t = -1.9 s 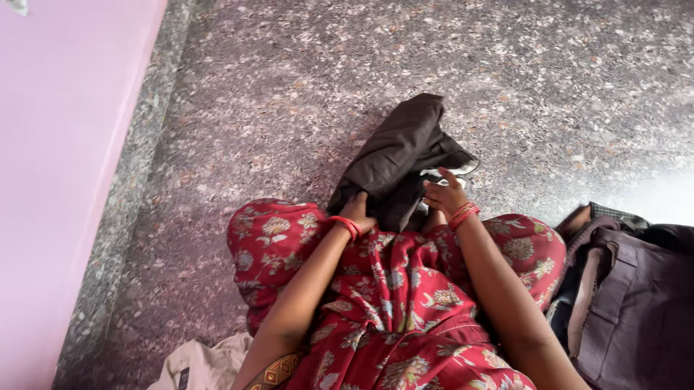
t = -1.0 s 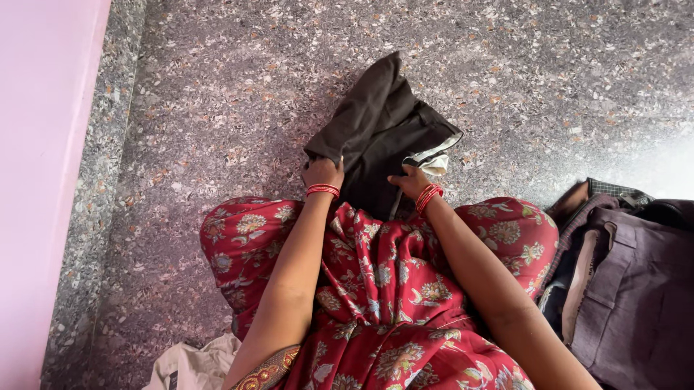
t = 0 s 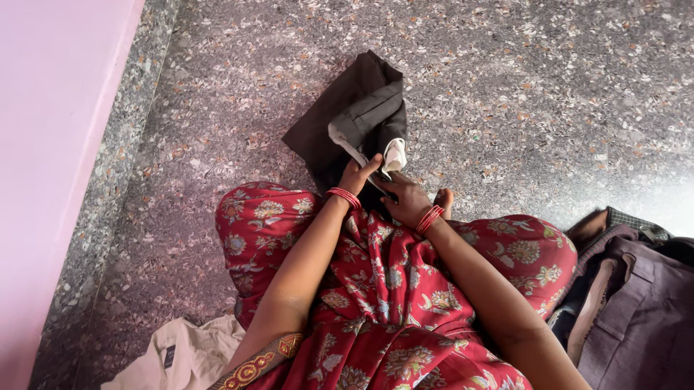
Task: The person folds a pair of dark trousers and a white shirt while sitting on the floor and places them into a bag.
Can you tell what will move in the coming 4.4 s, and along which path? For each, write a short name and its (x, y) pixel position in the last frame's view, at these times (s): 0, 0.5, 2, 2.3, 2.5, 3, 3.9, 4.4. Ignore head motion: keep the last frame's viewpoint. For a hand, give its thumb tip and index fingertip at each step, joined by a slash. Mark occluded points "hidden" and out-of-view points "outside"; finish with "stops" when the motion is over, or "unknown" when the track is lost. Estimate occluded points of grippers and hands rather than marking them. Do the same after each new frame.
dark trousers: (352, 121) (355, 125) (393, 59) (371, 41) (277, 133) (259, 278) (254, 111) (291, 127)
left hand: (379, 159)/(379, 157) (372, 167)/(373, 149) (387, 25)/outside outside outside (6, 163)/outside (22, 198)/(14, 198) (364, 159)/(348, 133)
right hand: (385, 201)/(375, 178) (390, 185)/(398, 168) (435, 155)/(436, 148) (432, 160)/(449, 146) (437, 159)/(471, 141) (364, 144)/(341, 107) (457, 192)/(459, 161) (480, 177)/(484, 158)

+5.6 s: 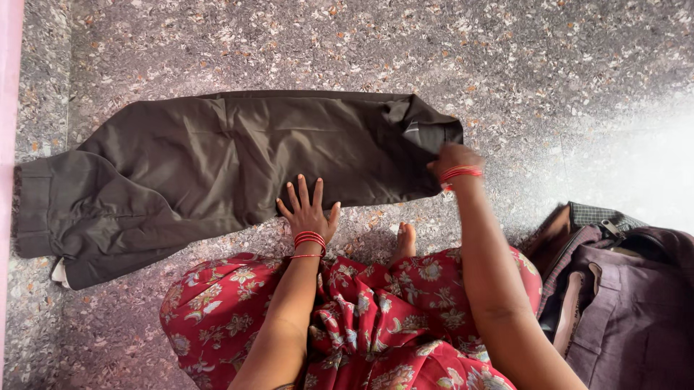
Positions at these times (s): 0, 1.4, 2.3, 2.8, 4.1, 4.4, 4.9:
dark trousers: (244, 168) (244, 158) (251, 157) (284, 162) (283, 157) (286, 157) (276, 162)
left hand: (336, 204)/(318, 177) (334, 202)/(316, 175) (333, 199)/(317, 175) (252, 178)/(222, 161) (336, 176)/(314, 152) stops
right hand: (433, 167)/(445, 162) (397, 142)/(396, 122) (418, 105)/(428, 90) (394, 145)/(417, 120) (438, 110)/(461, 90) (373, 119)/(396, 90) (478, 120)/(515, 118)

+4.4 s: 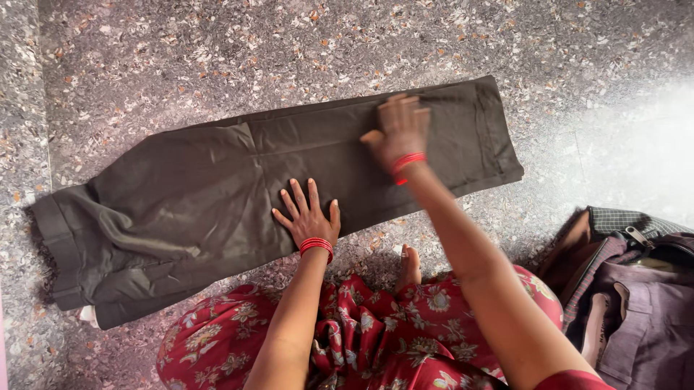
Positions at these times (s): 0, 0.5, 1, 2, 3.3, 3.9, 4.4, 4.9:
dark trousers: (276, 186) (268, 190) (271, 191) (229, 203) (234, 196) (242, 194) (310, 176) (274, 196)
left hand: (334, 202)/(309, 179) (332, 202)/(307, 179) (332, 203)/(306, 181) (331, 202)/(305, 180) (352, 210)/(347, 184) (353, 209)/(346, 184) (330, 214)/(312, 197) (312, 202)/(315, 202)
right hand: (365, 137)/(387, 104) (478, 125)/(519, 121) (488, 134)/(508, 128) (346, 177)/(358, 149) (372, 110)/(387, 88) (416, 172)/(437, 156) (478, 142)/(489, 140) (329, 204)/(324, 201)

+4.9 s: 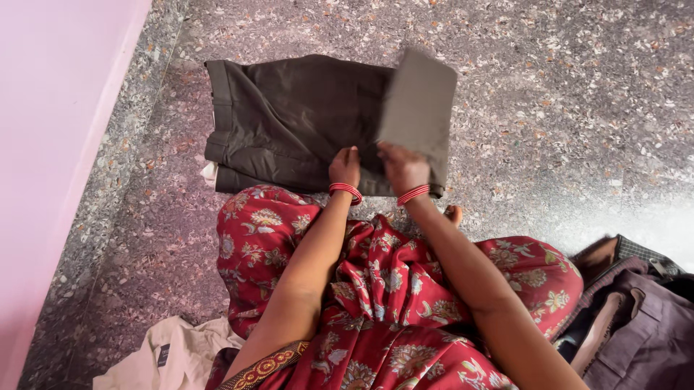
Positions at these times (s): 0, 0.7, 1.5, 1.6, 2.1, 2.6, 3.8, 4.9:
dark trousers: (329, 126) (322, 121) (334, 124) (338, 123) (329, 121) (330, 123) (330, 113) (366, 118)
left hand: (356, 149)/(356, 152) (387, 140)/(368, 125) (461, 100)/(443, 66) (481, 102)/(468, 61) (384, 152)/(363, 123) (391, 166)/(385, 137) (400, 161)/(389, 127) (387, 167)/(379, 145)
right hand: (385, 151)/(382, 145) (419, 166)/(416, 142) (465, 156)/(473, 145) (468, 155)/(476, 141) (437, 164)/(436, 143) (394, 160)/(392, 147) (427, 106)/(464, 88) (472, 114)/(473, 103)

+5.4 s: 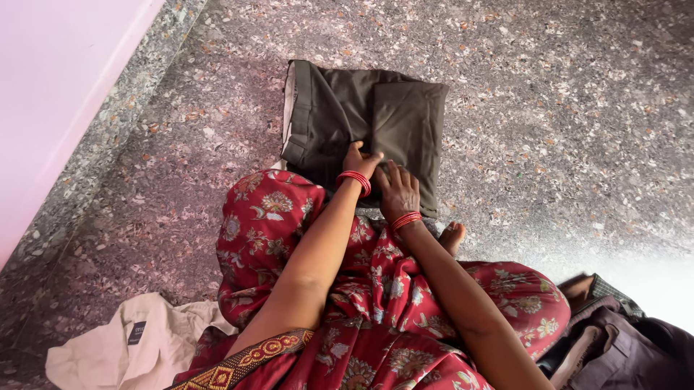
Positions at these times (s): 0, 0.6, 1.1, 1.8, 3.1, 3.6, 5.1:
dark trousers: (363, 130) (360, 130) (364, 130) (369, 120) (422, 149) (418, 145) (400, 180)
left hand: (380, 155)/(360, 144) (394, 161)/(390, 132) (409, 183)/(395, 137) (402, 166)/(399, 137) (343, 154)/(358, 137) (349, 182)/(358, 159) (351, 135)/(344, 133)
right hand: (385, 188)/(376, 167) (403, 172)/(399, 169) (386, 133)/(399, 109) (404, 186)/(411, 157) (411, 229)/(422, 196) (421, 232)/(423, 188) (468, 166)/(482, 167)

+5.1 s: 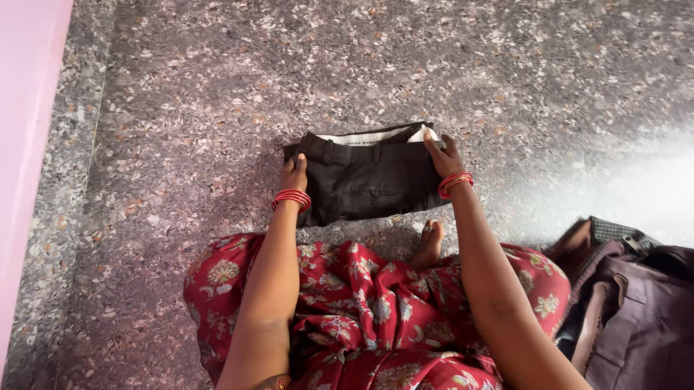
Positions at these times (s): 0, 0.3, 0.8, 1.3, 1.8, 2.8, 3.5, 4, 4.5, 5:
dark trousers: (367, 178) (365, 182) (360, 179) (358, 178) (354, 182) (357, 186) stops
left hand: (303, 154)/(299, 153) (315, 161)/(283, 145) (362, 186)/(341, 152) (362, 187)/(318, 146) (361, 188)/(322, 149) (344, 172)/(311, 150) (315, 163)/(301, 149) (305, 178)/(280, 182) (304, 178)/(285, 183) (312, 176)/(304, 175)
right hand: (426, 140)/(443, 135) (410, 154)/(442, 127) (362, 173)/(363, 149) (379, 156)/(397, 128) (378, 162)/(399, 136) (380, 167)/(404, 142) (411, 164)/(442, 155) (404, 177)/(432, 177) stops

